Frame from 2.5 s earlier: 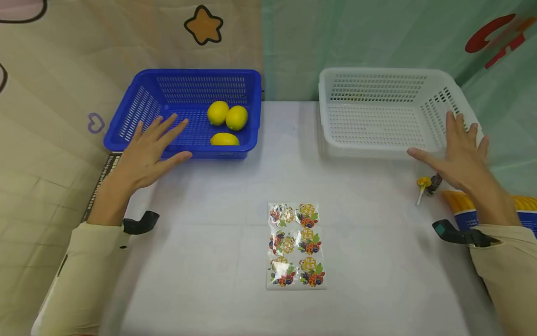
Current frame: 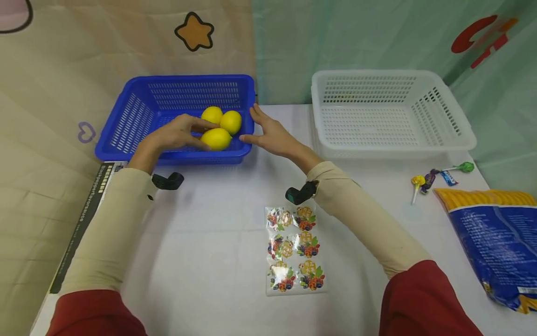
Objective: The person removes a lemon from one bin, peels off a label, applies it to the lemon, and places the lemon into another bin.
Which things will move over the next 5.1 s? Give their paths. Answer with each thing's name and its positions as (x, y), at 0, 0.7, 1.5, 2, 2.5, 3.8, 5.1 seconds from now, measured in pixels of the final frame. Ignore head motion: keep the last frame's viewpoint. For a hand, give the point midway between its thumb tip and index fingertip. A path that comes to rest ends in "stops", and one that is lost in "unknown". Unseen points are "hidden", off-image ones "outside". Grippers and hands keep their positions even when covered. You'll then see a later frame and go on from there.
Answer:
yellow lemon: (216, 139) (233, 116) (282, 134) (290, 156) (291, 169) stops
sheet of fruit stickers: (295, 250) (295, 250) (295, 250) (295, 250) (295, 250) (292, 242) (288, 237)
colorful fruit sticker: (279, 219) (279, 219) (279, 219) (279, 219) (279, 219) (277, 215) (284, 177)
left hand: (212, 137) (228, 113) (279, 132) (287, 157) (288, 169) (289, 170) (281, 172)
right hand: (243, 121) (259, 117) (284, 132) (289, 156) (291, 170) (300, 219) (296, 218)

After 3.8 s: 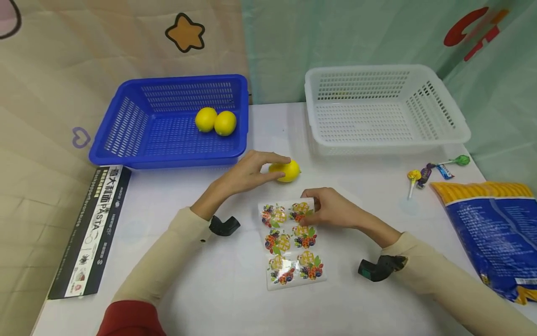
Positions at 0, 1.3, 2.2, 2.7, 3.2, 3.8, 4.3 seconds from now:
yellow lemon: (286, 171) (286, 171) (286, 171) (286, 170) (287, 167) (280, 183) (289, 180)
colorful fruit sticker: (274, 216) (280, 177) (280, 177) (285, 174) (288, 167) (280, 184) (289, 182)
left hand: (285, 169) (276, 172) (275, 173) (274, 172) (275, 166) (283, 166) (288, 165)
right hand: (298, 218) (294, 217) (316, 174) (278, 172) (278, 167) (274, 184) (282, 182)

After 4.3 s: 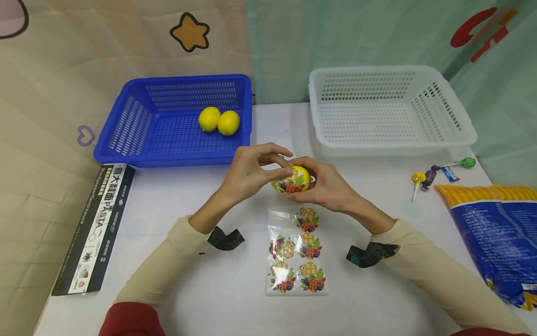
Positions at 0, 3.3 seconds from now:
yellow lemon: (292, 180) (348, 140)
colorful fruit sticker: (291, 182) (350, 139)
left hand: (290, 165) (350, 139)

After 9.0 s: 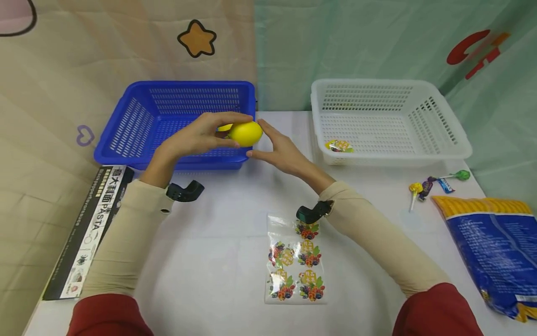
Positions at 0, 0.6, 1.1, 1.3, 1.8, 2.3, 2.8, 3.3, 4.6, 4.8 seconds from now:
yellow lemon: (245, 133) (277, 147) (291, 170) (291, 176) (290, 181) (289, 184) (287, 193) stops
sheet of fruit stickers: (295, 259) (295, 259) (295, 259) (295, 259) (295, 259) (295, 259) (295, 259) (287, 243) (287, 254) (287, 254)
colorful fruit sticker: (307, 229) (307, 229) (307, 229) (307, 229) (307, 229) (307, 229) (307, 229) (298, 213) (299, 198) (297, 192)
left hand: (242, 133) (272, 146) (286, 169) (287, 175) (285, 179) (287, 183) (290, 186) (295, 198) (289, 195) (287, 188)
right hand: (251, 133) (277, 145) (293, 168) (292, 176) (291, 180) (310, 196) (304, 229) (296, 218) (315, 190) (305, 188)

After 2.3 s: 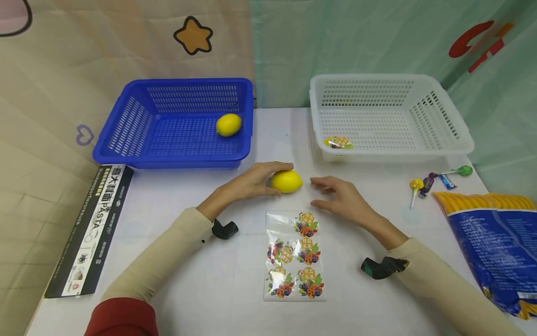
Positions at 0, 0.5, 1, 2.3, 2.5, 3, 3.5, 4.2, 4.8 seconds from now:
sheet of fruit stickers: (294, 255) (294, 255) (285, 242) (286, 253) stops
colorful fruit sticker: (306, 224) (306, 224) (296, 211) (297, 196) (295, 190) (288, 184) (291, 182) (289, 187) (290, 191)
left hand: (285, 181) (288, 184) (294, 196) (287, 193) (286, 186) (281, 179) (283, 178) (289, 173) (291, 176)
right hand: (309, 194) (303, 227) (295, 216) (314, 188) (304, 186) (282, 192) (282, 185) (281, 187) (282, 193)

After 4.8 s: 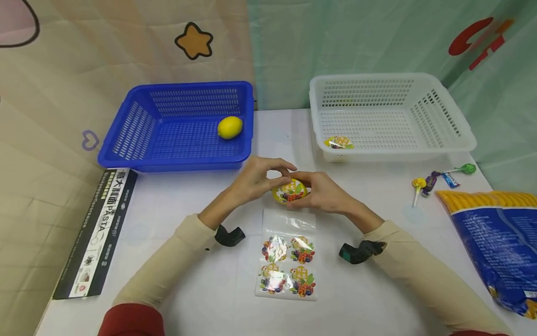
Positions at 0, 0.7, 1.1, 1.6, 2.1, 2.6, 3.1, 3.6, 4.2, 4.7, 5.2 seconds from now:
yellow lemon: (289, 191) (292, 190) (298, 185) (297, 183) (298, 179) (297, 178) (293, 177) (296, 165) (346, 121) (344, 125) (343, 126)
colorful fruit sticker: (291, 191) (294, 190) (301, 185) (299, 182) (301, 178) (300, 178) (296, 176) (299, 165) (348, 119) (348, 123) (347, 124)
left hand: (292, 177) (292, 180) (295, 182) (296, 184) (298, 179) (298, 181) (294, 178) (299, 164) (349, 120) (348, 122) (345, 124)
right hand: (283, 194) (285, 192) (289, 185) (291, 185) (293, 178) (316, 169) (416, 117) (469, 123) stops

